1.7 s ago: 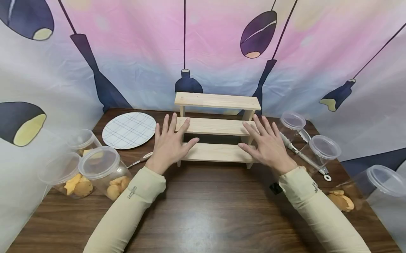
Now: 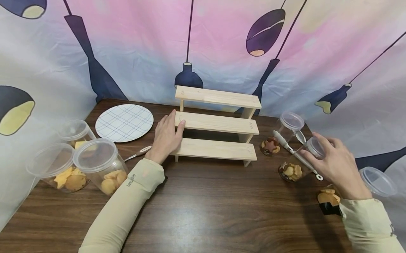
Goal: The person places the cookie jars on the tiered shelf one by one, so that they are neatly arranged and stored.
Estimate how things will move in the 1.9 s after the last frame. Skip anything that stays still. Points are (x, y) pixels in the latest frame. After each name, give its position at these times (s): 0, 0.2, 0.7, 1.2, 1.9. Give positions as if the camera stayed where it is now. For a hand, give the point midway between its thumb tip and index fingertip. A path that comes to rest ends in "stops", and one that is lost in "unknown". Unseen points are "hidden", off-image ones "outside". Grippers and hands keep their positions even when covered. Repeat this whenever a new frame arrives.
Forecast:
tall clear jar of small pale cookies: (304, 160) (304, 159) (308, 155) (314, 127) (297, 91)
right hand: (304, 141) (304, 141) (309, 133) (317, 101) (299, 60)

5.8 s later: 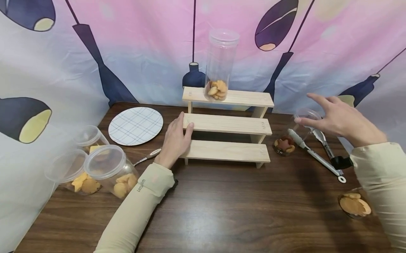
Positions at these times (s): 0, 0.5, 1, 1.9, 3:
tall clear jar of dark brown cookies: (296, 131) (296, 131) (295, 131) (301, 122) (309, 74)
right hand: (299, 105) (292, 113) (290, 115) (297, 102) (310, 44)

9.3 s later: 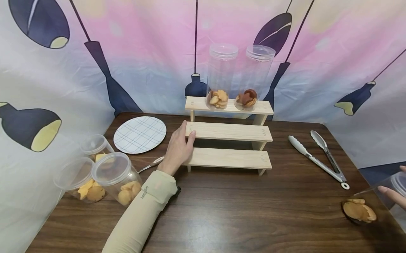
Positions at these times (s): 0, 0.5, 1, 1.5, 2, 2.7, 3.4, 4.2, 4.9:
clear jar of flat round cookies: (369, 181) (357, 164) (346, 148) (321, 124) (289, 109) (239, 105) (218, 106) stops

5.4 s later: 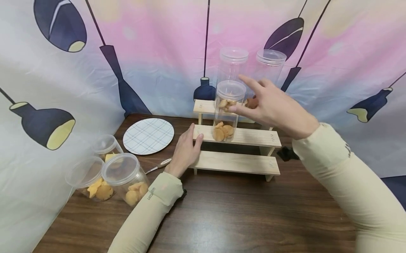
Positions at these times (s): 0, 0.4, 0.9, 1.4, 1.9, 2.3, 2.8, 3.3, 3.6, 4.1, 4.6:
right hand: (230, 91) (272, 103) (287, 122) (275, 128) (273, 129) stops

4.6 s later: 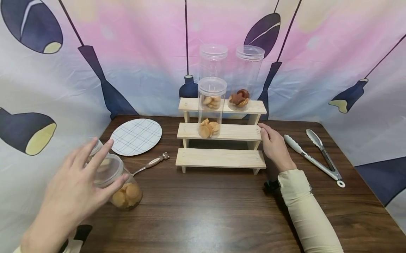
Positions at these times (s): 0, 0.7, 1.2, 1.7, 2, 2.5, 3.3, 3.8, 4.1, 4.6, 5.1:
clear jar of thick golden cookies: (116, 181) (116, 181) (116, 181) (115, 182) (117, 181) (138, 176) (195, 150) (230, 132) (243, 122) (246, 115) (245, 111)
left hand: (115, 158) (117, 167) (117, 168) (117, 168) (120, 169) (143, 161) (207, 140) (244, 123) (258, 112) (263, 105) (262, 100)

